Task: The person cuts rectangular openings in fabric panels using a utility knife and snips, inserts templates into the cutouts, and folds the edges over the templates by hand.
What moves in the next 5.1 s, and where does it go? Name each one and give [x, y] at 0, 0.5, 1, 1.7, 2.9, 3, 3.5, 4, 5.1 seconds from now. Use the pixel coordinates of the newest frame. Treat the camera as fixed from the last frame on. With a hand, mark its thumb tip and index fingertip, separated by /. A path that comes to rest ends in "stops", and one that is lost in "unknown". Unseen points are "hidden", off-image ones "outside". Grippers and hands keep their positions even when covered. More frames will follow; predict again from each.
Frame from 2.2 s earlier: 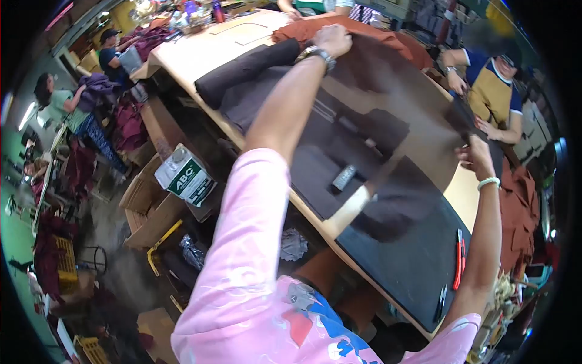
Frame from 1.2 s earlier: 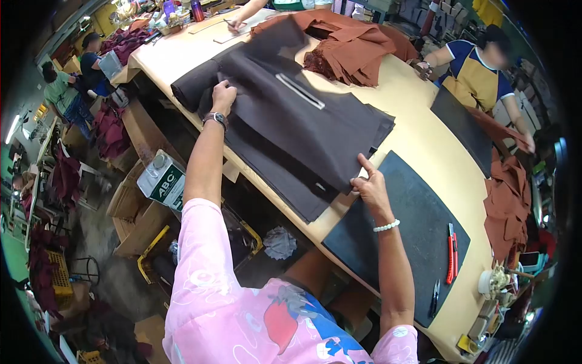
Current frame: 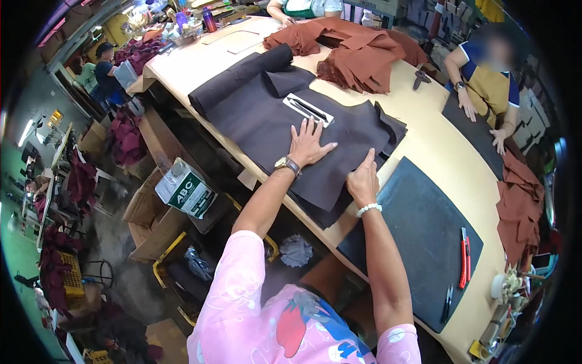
dark brown fabric panel with white slot frame: hidden hidden hidden hidden outside outside outside [391, 325] [372, 230]
hammer: hidden [410, 145] [352, 157] [369, 155] stops
left hand: [335, 146]/[319, 121] [337, 150]/[324, 121] [337, 149]/[324, 121] [377, 174]/[375, 139] [418, 293]/[434, 272] [417, 293]/[434, 272] [416, 330]/[442, 301] [408, 326]/[417, 310] [417, 288]/[426, 255]
right hand: [351, 172]/[375, 150] [404, 148]/[423, 141] [347, 162]/[359, 147] [384, 301]/[390, 289] outside outside outside [413, 322]/[420, 320] [434, 282]/[440, 274]

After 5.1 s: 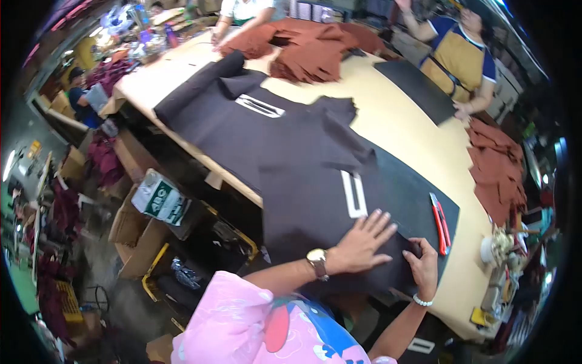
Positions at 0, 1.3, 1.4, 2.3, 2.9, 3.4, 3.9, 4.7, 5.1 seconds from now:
dark brown fabric panel with white slot frame: [327, 205] [360, 218] [358, 217] [356, 207] [354, 213] [353, 212] [357, 214] stops
red utility knife: [440, 224] [440, 224] [440, 224] [405, 227] [385, 208] [384, 207] [383, 207] [387, 189] [388, 192]
left hand: [388, 258]/[391, 223] [404, 282]/[416, 263] [400, 257]/[408, 232] [393, 124]/[383, 126] [368, 185]/[376, 171] [378, 169]/[387, 141] [369, 175]/[372, 146] stops
right hand: [408, 250]/[413, 241] [433, 273]/[435, 267] [423, 273]/[427, 268] [399, 240]/[412, 228] [385, 221]/[391, 200] [386, 222]/[390, 201] [385, 222]/[390, 199] [393, 196]/[391, 186] [395, 198]/[391, 189]

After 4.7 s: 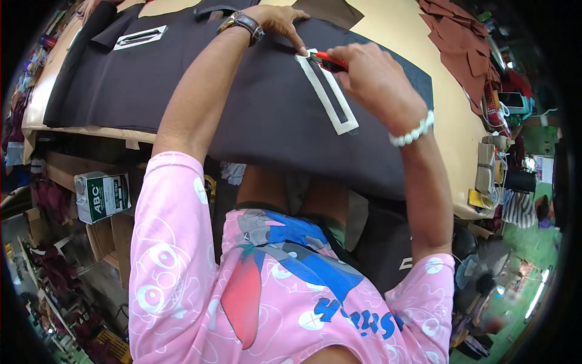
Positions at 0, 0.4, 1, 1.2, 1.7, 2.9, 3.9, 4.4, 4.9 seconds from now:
dark brown fabric panel with white slot frame: [300, 105] [300, 105] [300, 105] [300, 105] [299, 104] [309, 120] [335, 117] [352, 125] [348, 128]
red utility knife: [332, 62] [334, 65] [363, 122] [369, 133] [412, 90] [415, 103] stops
black thread snips: [412, 166] [412, 166] [412, 166] [412, 166] [412, 166] [360, 131] [371, 112] [391, 125] [391, 128]
left hand: [301, 53]/[301, 15] [302, 54]/[300, 16] [299, 51]/[303, 15] [299, 55]/[304, 15] [230, 66]/[219, 40] [311, 73]/[294, 64] [337, 70]/[311, 66] [358, 78]/[338, 73] [355, 90]/[345, 77]
right hand: [343, 69]/[336, 57] [347, 71]/[337, 60] [379, 140]/[367, 117] [380, 152]/[372, 126] [419, 93]/[420, 94] [353, 105]/[350, 90] [367, 113]/[356, 101] [392, 112]/[385, 113] [390, 111]/[385, 113]

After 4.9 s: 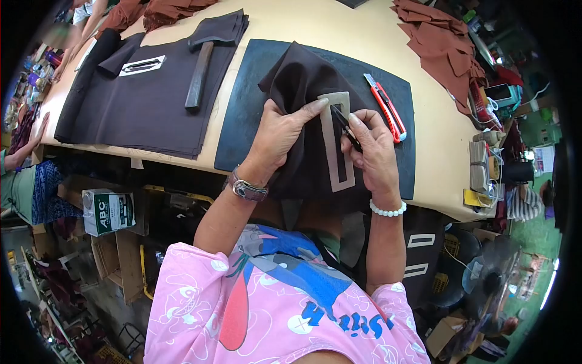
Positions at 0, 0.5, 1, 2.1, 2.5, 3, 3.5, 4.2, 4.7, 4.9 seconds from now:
dark brown fabric panel with white slot frame: [316, 136] [319, 140] [334, 138] [331, 138] [314, 148] [260, 148] [260, 201] [308, 137] [297, 170] [277, 161]
black thread snips: [346, 128] [346, 139] [343, 150] [348, 158] [346, 122] [362, 167] [370, 153] [330, 154] [326, 115] [325, 103]
left hand: [319, 102]/[311, 92] [321, 104]/[322, 101] [332, 119]/[333, 119] [334, 126]/[333, 124] [324, 132]/[322, 116] [233, 122]/[218, 102] [305, 197]/[296, 174] [313, 120]/[314, 109] [310, 147]/[313, 140] [266, 141]/[266, 130]
right hand: [352, 115]/[350, 119] [354, 131]/[353, 136] [361, 142]/[357, 146] [361, 150]/[356, 131] [337, 122]/[344, 114] [349, 177]/[348, 168] [346, 160]/[352, 142] [341, 155]/[326, 142] [338, 90]/[338, 73] [329, 99]/[334, 93]

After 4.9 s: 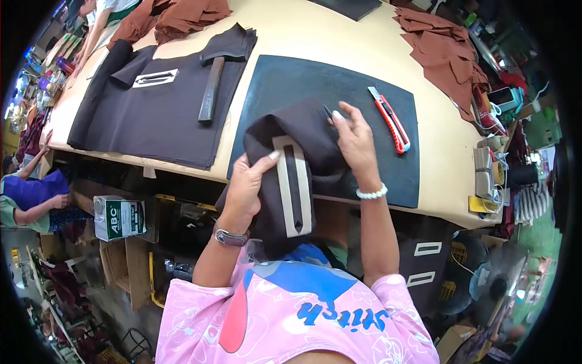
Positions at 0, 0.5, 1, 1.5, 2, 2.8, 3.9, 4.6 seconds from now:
dark brown fabric panel with white slot frame: [286, 173] [252, 149] [278, 135] [275, 152] [288, 151] [291, 153] [301, 143] [310, 139]
black thread snips: [331, 116] [314, 139] [370, 64] [345, 121] [322, 170] [327, 164] [336, 175] [339, 169]
left hand: [276, 154]/[276, 143] [234, 131]/[233, 121] [252, 146]/[254, 135] [280, 132]/[283, 128] [294, 138]/[297, 133] [307, 146]/[311, 145] [322, 156]/[322, 148] [323, 149]/[325, 146]
right hand: [335, 113]/[339, 107] [283, 151]/[323, 101] [362, 66]/[379, 38] [339, 93]/[342, 79] [327, 160]/[327, 155] [331, 156]/[336, 149] [346, 165]/[347, 164] [345, 166]/[348, 165]

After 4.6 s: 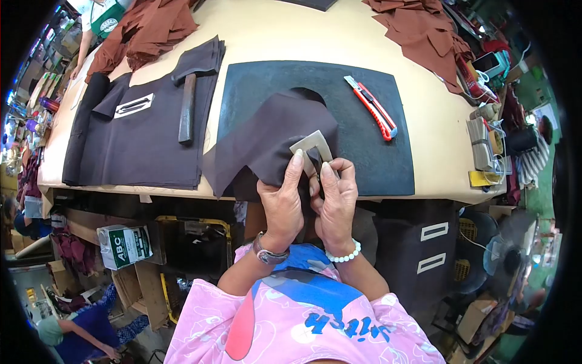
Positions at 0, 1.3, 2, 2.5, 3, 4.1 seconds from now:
dark brown fabric panel with white slot frame: [282, 146] [253, 157] [240, 161] [279, 172] [279, 176] [252, 163]
black thread snips: [319, 170] [390, 166] stops
left hand: [296, 154]/[299, 150] [278, 147]/[281, 136] [165, 183]/[140, 177] [243, 162]/[243, 128] [290, 170]/[293, 163] [122, 250]/[97, 251]
right hand: [325, 166]/[328, 165] [296, 117]/[299, 100] [338, 166]/[329, 132] [332, 168]/[326, 138] [328, 171]/[324, 149] [339, 165]/[337, 152]

